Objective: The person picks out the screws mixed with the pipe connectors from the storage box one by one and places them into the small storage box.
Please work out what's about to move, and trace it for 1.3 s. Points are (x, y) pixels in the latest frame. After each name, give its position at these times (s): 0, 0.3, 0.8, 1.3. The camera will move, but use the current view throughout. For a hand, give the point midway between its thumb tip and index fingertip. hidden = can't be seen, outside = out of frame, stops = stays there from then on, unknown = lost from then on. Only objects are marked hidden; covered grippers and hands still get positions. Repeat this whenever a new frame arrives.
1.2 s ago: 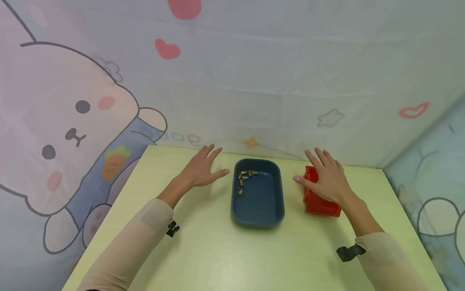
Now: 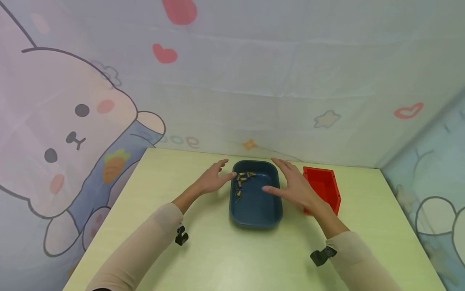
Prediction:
right hand: (265, 172) (259, 174) (249, 177) (243, 183)

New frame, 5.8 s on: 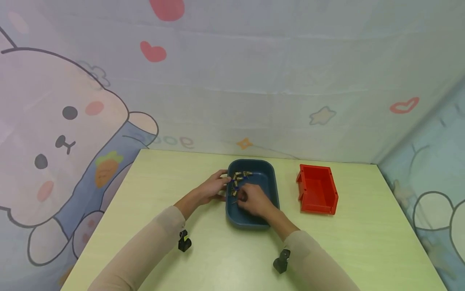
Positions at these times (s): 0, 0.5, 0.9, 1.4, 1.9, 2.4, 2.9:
small thin metal screw: (235, 203) (235, 199) (235, 195) (237, 190) (243, 188) (252, 185) (256, 183)
right hand: (237, 197) (236, 195) (237, 192) (239, 188) (244, 186) (253, 184) (257, 183)

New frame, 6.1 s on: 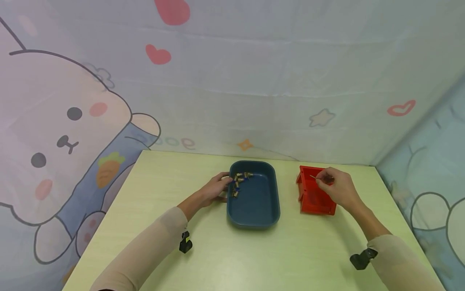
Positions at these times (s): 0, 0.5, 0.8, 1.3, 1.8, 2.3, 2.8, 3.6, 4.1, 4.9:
small thin metal screw: (313, 176) (315, 179) (314, 182) (313, 186) (311, 190) (310, 190) (309, 189) hidden hidden hidden
right hand: (311, 178) (314, 179) (313, 183) (311, 187) (309, 190) (308, 190) (308, 190) (307, 190) (304, 185) (278, 177)

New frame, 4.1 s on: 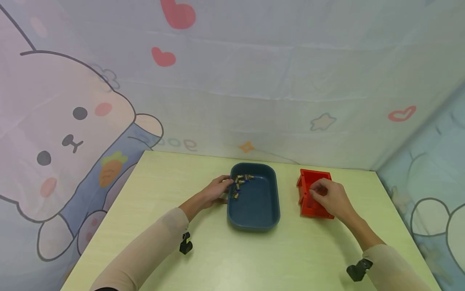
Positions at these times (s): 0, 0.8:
right hand: (305, 188) (278, 179)

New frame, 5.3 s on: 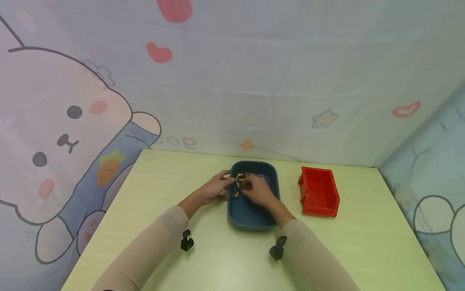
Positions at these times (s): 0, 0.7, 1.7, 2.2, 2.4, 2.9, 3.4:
small thin metal screw: hidden hidden hidden (238, 192) (238, 191) (243, 190) (248, 187)
right hand: (240, 186) (239, 188) (240, 189) (240, 189) (240, 188) (245, 186) (250, 185)

